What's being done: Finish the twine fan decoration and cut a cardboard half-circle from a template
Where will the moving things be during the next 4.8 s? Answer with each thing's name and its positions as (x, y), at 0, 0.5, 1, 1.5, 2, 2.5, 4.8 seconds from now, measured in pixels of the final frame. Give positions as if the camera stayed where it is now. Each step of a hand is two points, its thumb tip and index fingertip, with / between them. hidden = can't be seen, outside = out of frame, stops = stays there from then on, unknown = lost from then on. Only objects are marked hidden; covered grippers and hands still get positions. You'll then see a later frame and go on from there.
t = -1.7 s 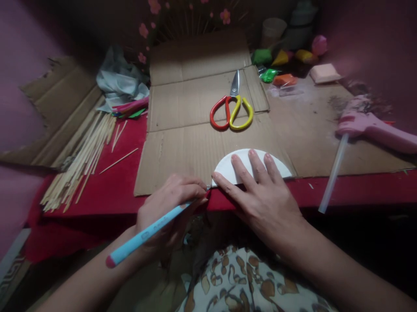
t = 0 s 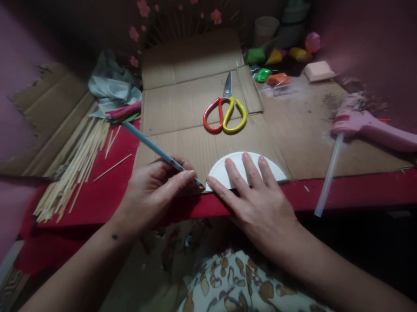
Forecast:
light blue pencil: (162, 154) (181, 135) (200, 122) (231, 116) (256, 116) (284, 122) (330, 192)
left hand: (197, 173)/(194, 175) (205, 155)/(199, 157) (218, 145)/(212, 148) (234, 139)/(227, 146) (244, 139)/(237, 143) (262, 140)/(254, 144) (310, 172)/(307, 175)

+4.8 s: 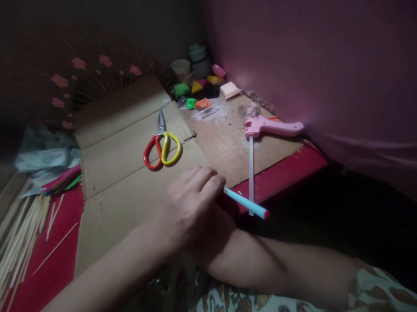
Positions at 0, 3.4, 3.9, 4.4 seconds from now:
light blue pencil: (241, 200) (190, 199) (192, 221) (83, 228)
left hand: (220, 190)/(225, 190) (210, 197)/(219, 192) (212, 205)/(223, 200) (164, 204)/(174, 196)

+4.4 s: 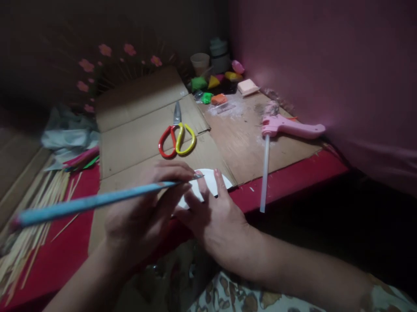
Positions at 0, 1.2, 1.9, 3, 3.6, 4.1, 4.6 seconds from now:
light blue pencil: (114, 197) (162, 231) (29, 192) (43, 206) stops
white half-circle template: (203, 186) (157, 241) outside stops
red and yellow scissors: (177, 132) (177, 132) (177, 132) (179, 131) (164, 130) (162, 128) (159, 127)
left hand: (181, 188)/(193, 181) (168, 235)/(173, 208) (45, 198)/(41, 195) (179, 144)/(173, 129) (163, 148)/(154, 131) (161, 145)/(153, 129) (159, 144)/(150, 128)
right hand: (188, 218)/(172, 202) (188, 242)/(170, 233) (221, 183)/(227, 158) (210, 170)/(221, 145) (200, 157)/(209, 154) (204, 151)/(219, 147) (206, 142)/(212, 139)

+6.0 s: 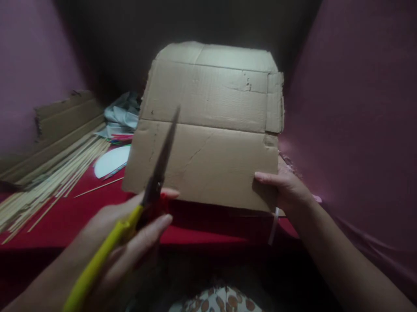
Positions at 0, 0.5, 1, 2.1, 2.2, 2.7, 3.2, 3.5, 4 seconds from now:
red and yellow scissors: hidden hidden (152, 201) (150, 207) (152, 204) (157, 208) (159, 217) (165, 211) (164, 210)
large creased cardboard sheet: (208, 126) (209, 88) (199, 91) (188, 104) (183, 97) (178, 95) (172, 100) (173, 95) (174, 92)
right hand: (254, 177)/(249, 159) (244, 145)/(244, 134) (234, 141)/(238, 128) (224, 149)/(224, 141) (224, 150)/(223, 140) (228, 152)/(224, 140) (228, 159)/(223, 143) (230, 159)/(223, 144) (231, 157)/(226, 142)

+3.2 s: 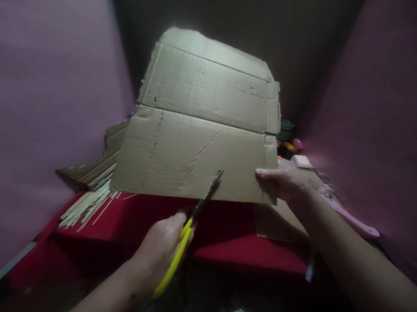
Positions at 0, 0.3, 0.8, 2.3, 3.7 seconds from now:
red and yellow scissors: (189, 225) (193, 220) (193, 219) (169, 233) (192, 193)
large creased cardboard sheet: (203, 117) (205, 113) (208, 110) (287, 72) (302, 72)
left hand: (190, 226)/(184, 238) (187, 219)/(183, 228) (187, 220)/(183, 232) (182, 211)/(185, 225) (194, 194)/(191, 201)
right hand: (257, 174)/(250, 157) (259, 175)/(251, 158) (261, 173)/(254, 157) (261, 131)/(251, 129) (252, 146)/(252, 141)

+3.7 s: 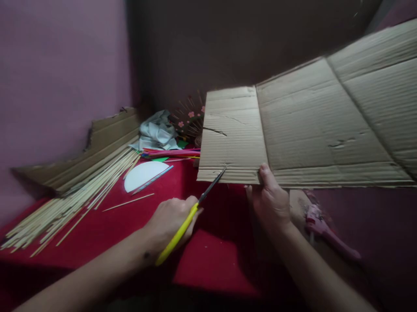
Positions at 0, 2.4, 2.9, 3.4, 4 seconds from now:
red and yellow scissors: (194, 209) (207, 190) (208, 181) (203, 184) (216, 178)
large creased cardboard sheet: (309, 126) (306, 129) (310, 131) (312, 125) (317, 130)
left hand: (197, 210)/(191, 216) (209, 202)/(210, 202) (215, 202)/(223, 207) (210, 207)/(219, 209) (221, 191)/(225, 200)
right hand: (261, 171)/(259, 166) (250, 163)/(246, 169) (247, 163)/(240, 169) (249, 163)/(240, 167) (247, 165)/(242, 172)

